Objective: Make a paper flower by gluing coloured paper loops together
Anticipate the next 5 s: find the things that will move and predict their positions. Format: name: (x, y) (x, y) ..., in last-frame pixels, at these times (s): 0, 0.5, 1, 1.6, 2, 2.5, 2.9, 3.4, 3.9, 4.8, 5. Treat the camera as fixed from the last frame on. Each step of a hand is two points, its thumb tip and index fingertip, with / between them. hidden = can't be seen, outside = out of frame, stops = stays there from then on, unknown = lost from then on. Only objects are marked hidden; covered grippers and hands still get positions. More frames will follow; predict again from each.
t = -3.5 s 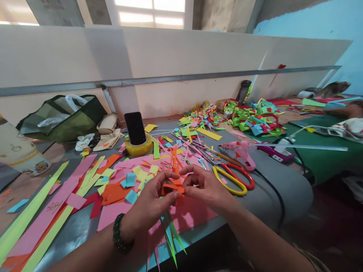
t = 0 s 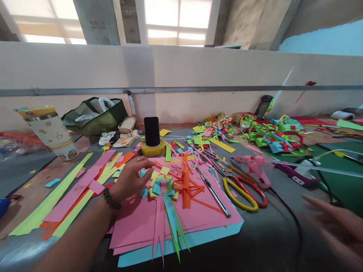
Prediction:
pink hot glue gun: (254, 165) (239, 171) (219, 178) (183, 187) (185, 187) (191, 191) (189, 191) (204, 187) (263, 163) (256, 164) (254, 164)
orange paper strip cross: (187, 187) (187, 187) (187, 187) (187, 187) (187, 187) (187, 187) (187, 187) (187, 187) (187, 187) (187, 187) (243, 155)
left hand: (154, 168)/(157, 167) (151, 192)/(164, 193) (161, 221)/(167, 205) (160, 223)/(167, 206) (161, 223)/(167, 206) (162, 223)/(167, 203) (162, 223)/(167, 203) (161, 223)/(167, 205) (159, 223)/(167, 206) (166, 226)/(165, 207) (160, 218)/(166, 209)

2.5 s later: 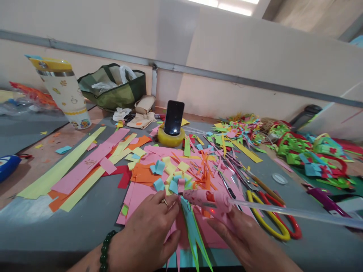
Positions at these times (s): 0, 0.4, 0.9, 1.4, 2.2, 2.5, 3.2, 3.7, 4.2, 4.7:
pink hot glue gun: (214, 201) (212, 201) (238, 205) (305, 189) (300, 189) stops
orange paper strip cross: (211, 195) (211, 195) (211, 195) (211, 195) (211, 195) (300, 179) (191, 173) (194, 175) (178, 159) (176, 173)
left hand: (178, 230)/(184, 208) (177, 230)/(184, 208) (177, 230)/(184, 209) (174, 228)/(184, 211) (182, 234)/(181, 211) (177, 225)/(182, 214) (202, 165)/(199, 174) (198, 175)/(198, 169) (183, 157)/(180, 153) (182, 175)/(181, 169)
right hand: (223, 239)/(206, 224) (216, 232)/(205, 219) (237, 223)/(231, 227) (292, 190)/(301, 202) unknown

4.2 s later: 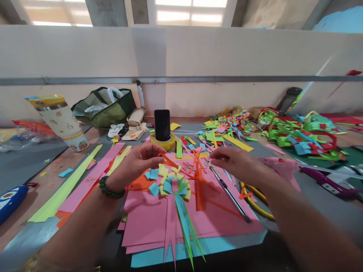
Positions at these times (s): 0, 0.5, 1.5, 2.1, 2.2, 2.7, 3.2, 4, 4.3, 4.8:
orange paper strip cross: (169, 161) (169, 175) (171, 183) (172, 184) (173, 185) (170, 184) (171, 182) (171, 182) (173, 183) (174, 186)
left hand: (166, 158)/(165, 155) (170, 175)/(170, 170) (168, 182)/(172, 168) (170, 177)/(172, 174) (169, 176)/(170, 174) (164, 174)/(171, 170) (168, 172)/(168, 167) (167, 178)/(173, 164) (166, 177)/(173, 163) (167, 164)/(170, 161)
right hand: (207, 161)/(211, 167) (174, 183)/(182, 178) (178, 189)/(168, 191) (177, 188)/(171, 190) (178, 186)/(172, 188) (182, 189)/(173, 192) (181, 186)/(175, 187) (184, 189)/(177, 190) (187, 179)/(183, 181) (279, 164)/(281, 171)

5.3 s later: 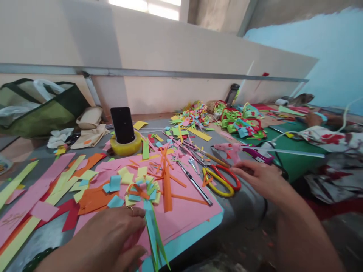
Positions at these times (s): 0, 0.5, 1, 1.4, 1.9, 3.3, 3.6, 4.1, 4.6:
orange paper strip cross: (207, 180) (184, 182) (152, 185) (142, 186) (131, 182) (136, 190) (135, 190) (137, 188) (141, 188)
left hand: (142, 244)/(143, 240) (145, 218)/(145, 223) (154, 193)/(154, 185) (140, 190)/(135, 200) (127, 183)/(117, 194) (134, 196)/(125, 205) (125, 193)/(127, 192) (118, 228)/(135, 205) (131, 207)/(139, 203)

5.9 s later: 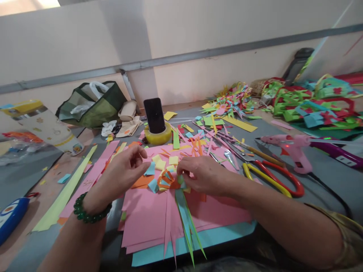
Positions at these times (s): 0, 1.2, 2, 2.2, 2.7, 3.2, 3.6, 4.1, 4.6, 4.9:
left hand: (152, 164)/(148, 164) (135, 142)/(135, 145) (111, 132)/(112, 152) (118, 137)/(115, 137) (110, 134)/(110, 136) (91, 131)/(95, 145) (85, 132)/(87, 136) (75, 129)/(85, 139) (177, 178)/(176, 178) (159, 161)/(157, 165)
right hand: (188, 176)/(179, 178) (196, 133)/(199, 136) (236, 109)/(236, 137) (239, 109)/(233, 127) (224, 116)/(225, 133) (208, 121)/(217, 124) (205, 124)/(207, 126) (211, 122)/(211, 116) (180, 195)/(164, 182) (185, 168)/(177, 165)

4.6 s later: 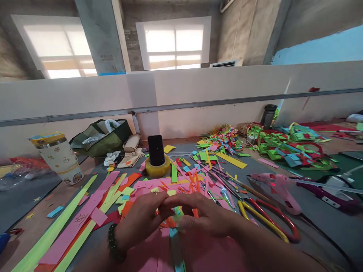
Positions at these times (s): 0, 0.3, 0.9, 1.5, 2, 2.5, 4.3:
yellow-handled scissors: (244, 210) (244, 210) (244, 210) (244, 210) (244, 210) hidden (229, 225)
small green paper piece: hidden hidden hidden hidden (195, 146) (161, 189) (168, 196)
left hand: (173, 213)/(172, 213) (156, 193)/(154, 198) (135, 171)/(128, 187) (139, 174)/(132, 186) (143, 176)/(140, 180) (167, 195)/(164, 200) (169, 196)/(167, 199)
right hand: (175, 228)/(161, 215) (180, 201)/(173, 198) (209, 166)/(201, 160) (195, 157)/(195, 153) (192, 144)/(194, 144) (161, 189)/(164, 190) outside/(218, 208)

